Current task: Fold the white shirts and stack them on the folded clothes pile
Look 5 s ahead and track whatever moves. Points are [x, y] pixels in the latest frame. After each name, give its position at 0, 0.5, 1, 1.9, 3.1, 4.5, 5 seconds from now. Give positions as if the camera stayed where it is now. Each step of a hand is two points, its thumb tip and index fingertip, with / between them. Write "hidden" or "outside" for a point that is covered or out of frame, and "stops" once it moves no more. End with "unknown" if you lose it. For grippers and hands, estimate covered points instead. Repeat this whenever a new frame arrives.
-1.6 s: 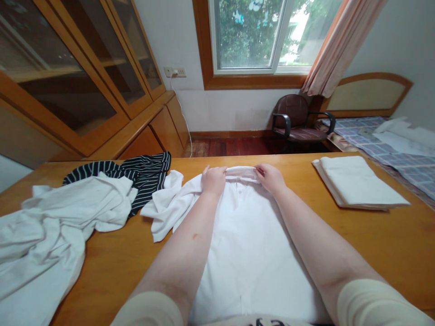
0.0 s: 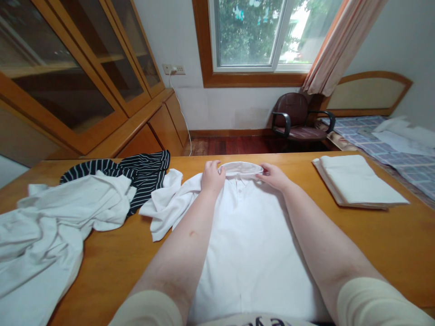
left hand: [222, 167]/[221, 162] [233, 175]/[235, 173] [234, 178]/[234, 174] [252, 164]/[251, 162] [261, 177]/[261, 168] [247, 169]/[244, 168] [243, 172]/[243, 168]
right hand: [256, 176]/[255, 170] [258, 170]/[260, 169] [263, 170]/[261, 170] [266, 165]/[265, 170] [266, 168]/[269, 170] [251, 175]/[250, 164] [248, 176]/[251, 163]

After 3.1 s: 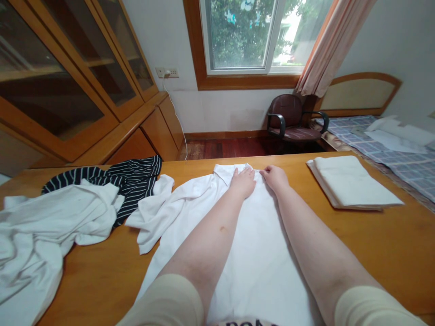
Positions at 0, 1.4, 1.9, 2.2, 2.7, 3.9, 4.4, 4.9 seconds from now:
left hand: [255, 181]/[256, 172] [241, 173]/[239, 171] [237, 176]/[237, 172] [237, 175]/[237, 172] [233, 162]/[233, 161] [199, 178]/[199, 176] [190, 177]/[190, 178] [214, 185]/[213, 172]
right hand: [261, 171]/[264, 173] [245, 179]/[245, 168] [243, 180]/[245, 166] [241, 178]/[245, 165] [239, 180]/[244, 166] unknown

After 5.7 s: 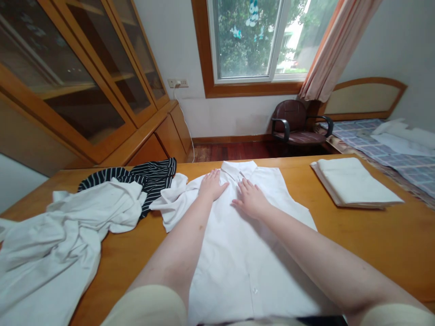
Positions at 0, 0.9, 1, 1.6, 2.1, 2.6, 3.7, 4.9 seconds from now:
white collared button-up shirt: [243, 241] [246, 231] [245, 232] [245, 233] stops
left hand: [228, 183]/[220, 171] [226, 178]/[223, 168] [227, 178]/[224, 167] [228, 175]/[234, 165] [230, 171]/[231, 165] [230, 170]/[228, 166] [232, 173]/[233, 172] [235, 180]/[232, 169]
right hand: [234, 199]/[239, 182] [231, 178]/[237, 164] [231, 177]/[237, 164] [234, 170]/[236, 177] [232, 172]/[236, 179] [233, 170]/[233, 177] [240, 168]/[237, 162] [236, 174]/[234, 168]

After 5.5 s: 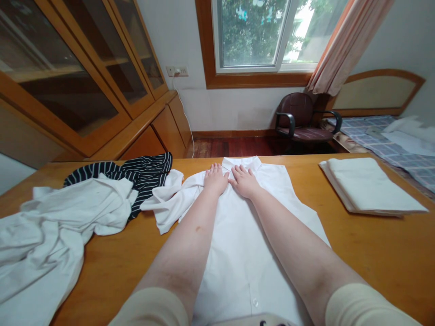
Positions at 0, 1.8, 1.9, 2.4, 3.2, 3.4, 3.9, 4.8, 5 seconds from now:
white collared button-up shirt: [246, 239] [246, 245] [245, 245] [245, 248] [245, 244] stops
left hand: [227, 172]/[220, 165] [224, 214]/[232, 209] [227, 216]/[235, 204] [206, 189]/[210, 187] [190, 190]/[197, 184] [188, 186]/[192, 184] [183, 182]/[185, 180] stops
right hand: [228, 178]/[232, 168] [240, 169]/[234, 171] [245, 166]/[235, 172] [252, 214]/[248, 203] [284, 207]/[275, 217] [260, 219]/[259, 218] [275, 214]/[272, 219] [266, 210]/[265, 208] [268, 215]/[274, 220]

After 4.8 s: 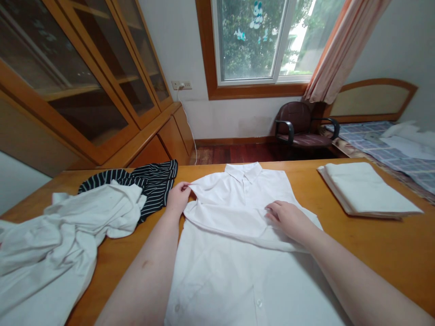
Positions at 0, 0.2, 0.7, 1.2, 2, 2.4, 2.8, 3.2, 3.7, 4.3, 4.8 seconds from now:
left hand: [189, 188]/[192, 187] [189, 187]/[191, 185] [199, 189]/[193, 175] [204, 196]/[209, 188] [207, 201]/[211, 190] [207, 197]/[209, 186] [207, 196]/[210, 188] [209, 198]/[212, 191] [202, 193]/[205, 190] [210, 182]/[212, 175] [199, 178]/[199, 184]
right hand: [267, 214]/[267, 212] [270, 219]/[275, 223] [286, 227]/[289, 229] [276, 223]/[275, 223] [284, 223]/[293, 225] [275, 223]/[271, 220] [290, 236]/[288, 237] [294, 246]/[282, 250] [273, 198]/[273, 198] stops

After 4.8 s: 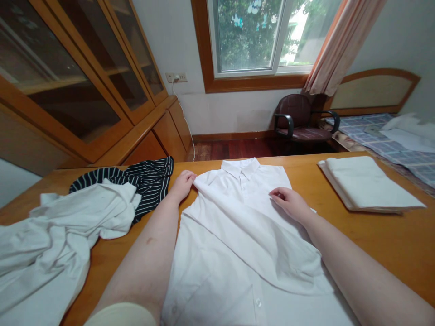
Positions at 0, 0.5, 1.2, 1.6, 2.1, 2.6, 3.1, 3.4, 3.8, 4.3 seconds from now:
left hand: [196, 175]/[196, 181] [198, 173]/[202, 176] [207, 181]/[211, 178] [199, 184]/[204, 174] [212, 194]/[215, 182] [208, 188]/[207, 188] [191, 172]/[193, 170] [190, 171]/[192, 169] [199, 176]/[201, 172] [202, 177]/[206, 169]
right hand: [272, 197]/[270, 196] [272, 197]/[270, 196] [271, 199]/[269, 199] [270, 199]/[269, 200] [267, 203]/[268, 187] [267, 203]/[267, 186] [265, 216]/[266, 216] [279, 223]/[283, 227] [293, 230]/[291, 234] [281, 233]/[283, 237]

